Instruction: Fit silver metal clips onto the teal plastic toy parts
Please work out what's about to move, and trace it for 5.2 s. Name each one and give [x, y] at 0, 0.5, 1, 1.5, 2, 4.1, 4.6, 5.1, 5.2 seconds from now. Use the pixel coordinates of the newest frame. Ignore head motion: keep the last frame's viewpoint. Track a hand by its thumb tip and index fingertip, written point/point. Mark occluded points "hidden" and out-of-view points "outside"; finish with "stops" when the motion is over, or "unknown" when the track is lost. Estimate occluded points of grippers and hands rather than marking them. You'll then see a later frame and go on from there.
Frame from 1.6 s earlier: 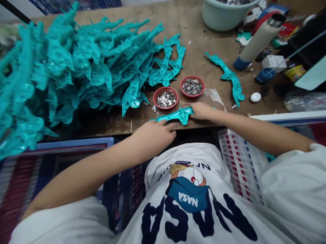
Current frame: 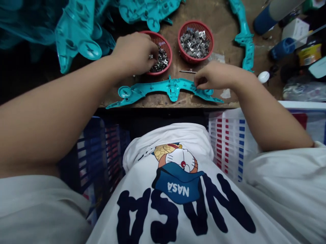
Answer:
teal plastic toy part: [173, 87] [176, 89] [169, 90] [166, 87] [166, 87] hidden [173, 89] [172, 87] [171, 86]
thin metal hand tool: [190, 72] [190, 72] [190, 72] hidden hidden hidden hidden [202, 66] [198, 70]
left hand: [159, 56]/[156, 57] [176, 90]/[175, 92] [172, 92]/[174, 95] [189, 71]/[183, 73] [180, 65]/[180, 68] unknown
right hand: [197, 88]/[194, 87] [190, 85]/[189, 84] [192, 88]/[188, 88] [184, 77]/[178, 69] [178, 70]/[180, 69] [187, 95]/[188, 92] [190, 89]/[185, 92] [196, 76]/[194, 74] [192, 76]/[188, 72]

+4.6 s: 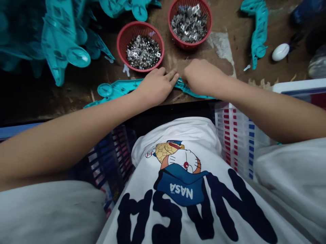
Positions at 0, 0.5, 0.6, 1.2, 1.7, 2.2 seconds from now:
teal plastic toy part: [171, 84] [169, 82] [168, 81] [169, 80] [162, 84] [157, 85]
thin metal hand tool: hidden [197, 53] [192, 60] [189, 61] [198, 66] [203, 43]
right hand: [188, 81]/[184, 86] [192, 66]/[190, 64] [186, 68]/[182, 64] [182, 73]/[177, 67] [188, 63]/[189, 61] [183, 79]/[181, 73]

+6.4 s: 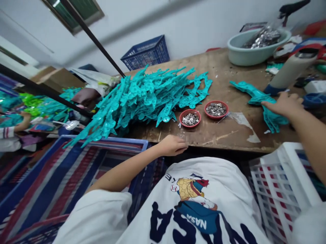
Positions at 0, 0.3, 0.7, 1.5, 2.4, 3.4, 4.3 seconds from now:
teal plastic toy part: hidden hidden [138, 78] [204, 136] [203, 134] [202, 132] [202, 132]
left hand: [185, 147]/[184, 147] [161, 92]/[158, 90] [151, 83]/[139, 77] [182, 153]/[194, 139] [194, 149]/[203, 139] [196, 122]/[197, 120] [195, 122]/[196, 121]
right hand: [262, 97]/[282, 94] [259, 99]/[269, 95] [256, 102]/[261, 101] [217, 142]/[219, 135] [219, 106]/[219, 107] [222, 105]/[221, 104] [216, 133]/[220, 132]

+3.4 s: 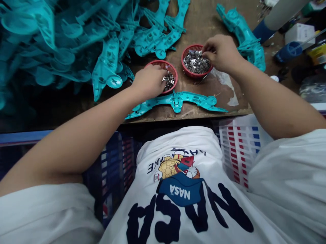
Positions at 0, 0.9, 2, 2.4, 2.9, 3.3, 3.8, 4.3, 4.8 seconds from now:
small silver metal clip: hidden hidden [171, 73] [181, 83] [192, 76] hidden hidden hidden hidden
left hand: [168, 84]/[168, 81] [166, 85]/[167, 84] [176, 75]/[172, 73] [189, 84]/[187, 69] [185, 81]/[187, 75] [183, 111]/[187, 108] [178, 109]/[187, 110] unknown
right hand: [203, 55]/[201, 53] [193, 99]/[197, 97] [189, 97]/[193, 94] [180, 88]/[177, 84] [189, 79]/[192, 84] [198, 98]/[194, 99] [189, 98]/[188, 100] [188, 102]/[188, 103] [191, 101]/[190, 101]

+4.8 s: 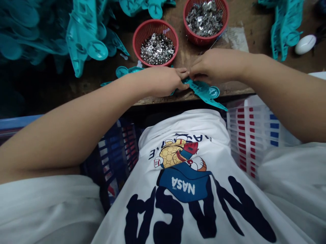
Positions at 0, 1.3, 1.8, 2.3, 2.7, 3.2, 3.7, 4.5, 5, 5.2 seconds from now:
thin metal hand tool: [217, 39] [217, 39] [217, 39] [217, 39] [217, 39] [217, 39] [212, 45] [207, 50] [204, 54] [203, 55]
left hand: [171, 92]/[189, 88] [177, 87]/[188, 92] [180, 84]/[186, 86] [184, 82]/[187, 79] [183, 82]/[184, 78] [179, 64]/[175, 68] [182, 94]/[187, 83] [178, 84]/[179, 80] [177, 82]/[183, 73] [177, 81]/[183, 73]

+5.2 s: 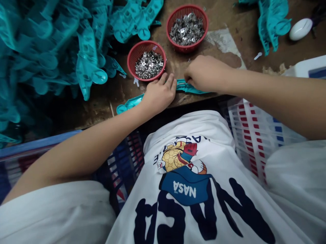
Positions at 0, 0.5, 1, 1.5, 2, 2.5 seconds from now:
thin metal hand tool: [188, 64] [188, 65] [189, 54] [176, 63] [178, 69] [190, 61]
left hand: [171, 89]/[177, 80] [173, 88]/[178, 84] [171, 88]/[176, 83] [171, 89]/[173, 86] [170, 89]/[173, 87] [173, 89]/[182, 84]
right hand: [191, 80]/[190, 82] [190, 78]/[189, 82] [191, 52]/[186, 51] [173, 70]/[175, 68] [177, 72]/[178, 71] [192, 71]/[185, 65]

